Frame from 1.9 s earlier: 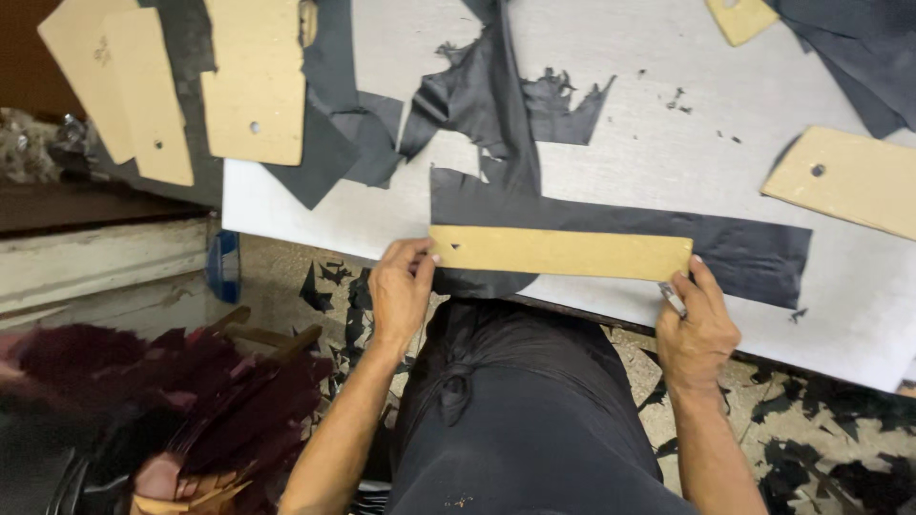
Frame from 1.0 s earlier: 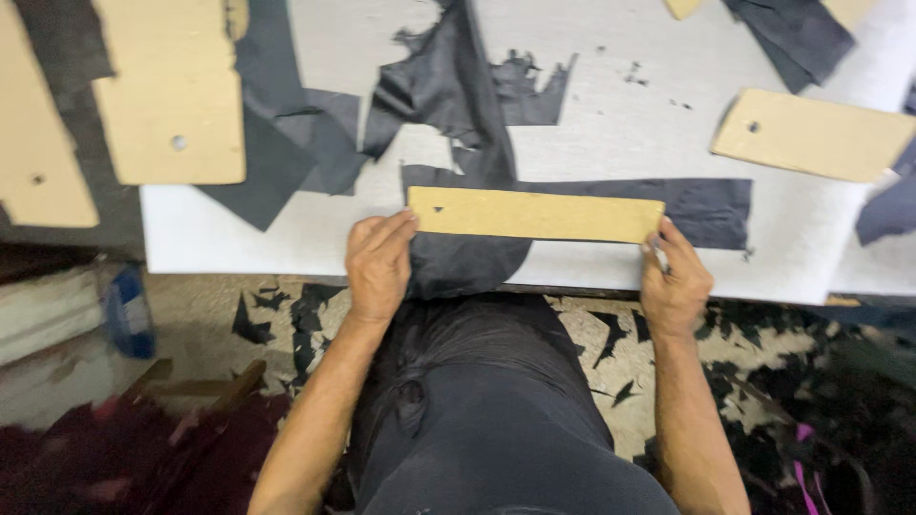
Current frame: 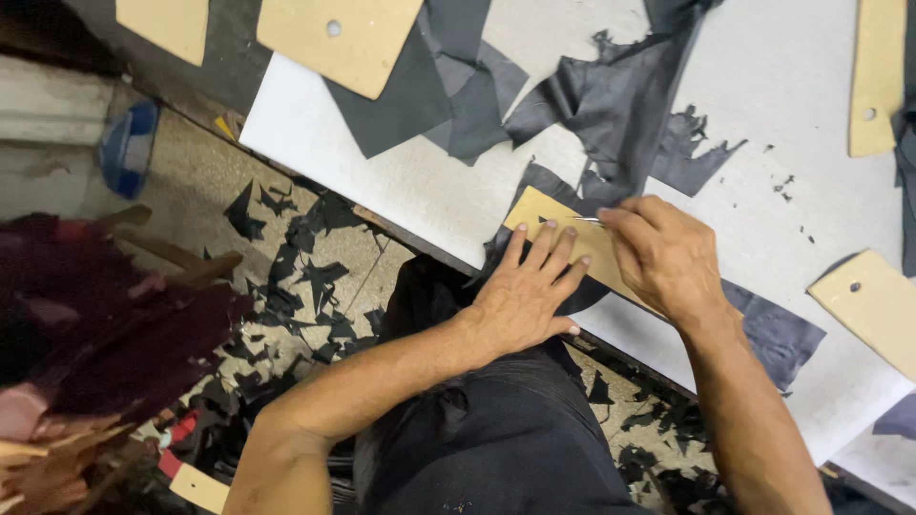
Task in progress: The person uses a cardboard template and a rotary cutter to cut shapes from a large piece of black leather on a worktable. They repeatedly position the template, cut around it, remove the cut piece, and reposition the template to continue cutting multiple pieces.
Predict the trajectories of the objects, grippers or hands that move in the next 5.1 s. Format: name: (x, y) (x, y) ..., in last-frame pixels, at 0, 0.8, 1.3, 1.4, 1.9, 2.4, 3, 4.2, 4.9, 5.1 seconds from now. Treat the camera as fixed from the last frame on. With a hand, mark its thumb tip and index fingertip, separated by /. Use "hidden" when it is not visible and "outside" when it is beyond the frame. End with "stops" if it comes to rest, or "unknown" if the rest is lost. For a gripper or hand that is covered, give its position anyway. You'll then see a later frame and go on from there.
long narrow cardboard template with triangular hole: (593, 252) (585, 249) (608, 264) (625, 272) (625, 272) (607, 266) (642, 279) (626, 272) (707, 145) (691, 153)
small metal cutter: (595, 220) (562, 195) (594, 238) (680, 293) (706, 319) (680, 376) (546, 193) hidden (693, 319) (738, 316)
large ragged black leather piece: (623, 114) (623, 114) (623, 114) (623, 114) (623, 114) (623, 114) (623, 114) (623, 114) (610, 87) (620, 93)
left hand: (576, 333)/(582, 257) (578, 337)/(602, 272) (553, 321)/(578, 274) (551, 315)/(579, 272) (641, 346)/(676, 311) (645, 345)/(691, 314) (540, 318)/(564, 247) (538, 216)/(594, 241) (553, 163)/(602, 127) (611, 229)/(622, 214)
right hand: (618, 237)/(611, 220) (578, 200)/(574, 188) (615, 265)/(614, 236) (689, 306)/(687, 285) (700, 336)/(704, 332) (676, 387)/(683, 388) (561, 215)/(562, 196) (614, 311)/(603, 287) (683, 319)/(699, 311) (721, 314)/(747, 305)

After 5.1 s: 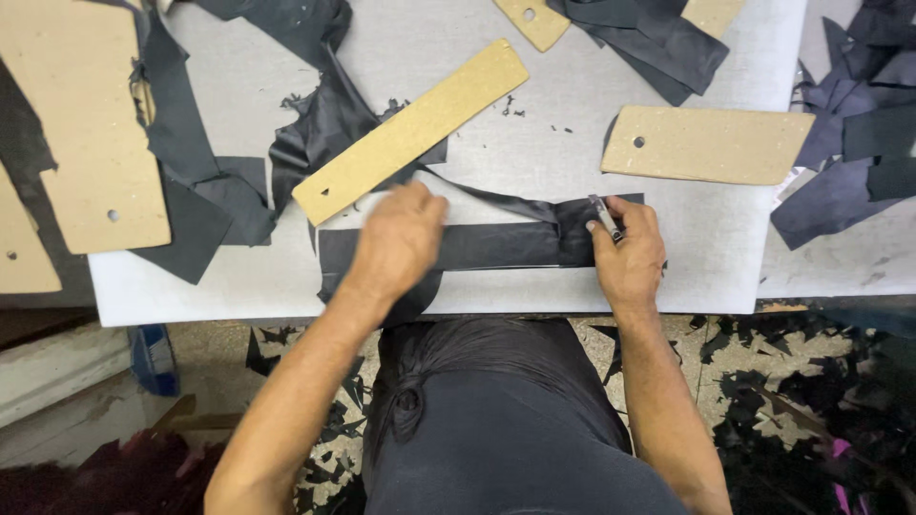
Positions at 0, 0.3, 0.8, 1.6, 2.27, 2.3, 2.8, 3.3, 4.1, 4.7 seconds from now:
long narrow cardboard template with triangular hole: (411, 132) (411, 132) (411, 132) (404, 137) (276, 137) stops
small metal cutter: (605, 217) (614, 229) (712, 175) (599, 251) (723, 265) (724, 263) hidden hidden (692, 232) (703, 218)
large ragged black leather piece: (332, 126) (331, 118) (327, 118) (322, 120) (421, 110) (425, 110) (402, 84) (428, 141) (461, 217) (479, 221)
rectangular black leather strip: (455, 246) (430, 258) (573, 180) (629, 23) stops
left hand: (434, 217)/(432, 201) (536, 258)/(524, 244) (489, 192)/(489, 183) (389, 195)/(353, 142) (422, 119)/(386, 98) (425, 115)/(388, 92) (349, 43)/(346, 66) (545, 281)/(535, 280) (386, 238)/(381, 235) (444, 208)/(422, 203)
right hand: (591, 225)/(607, 203) (588, 235)/(596, 212) (680, 168)/(683, 166) (593, 254)/(614, 250) (707, 269)/(730, 276) (709, 268)/(730, 277) (782, 185)/(788, 189) unknown

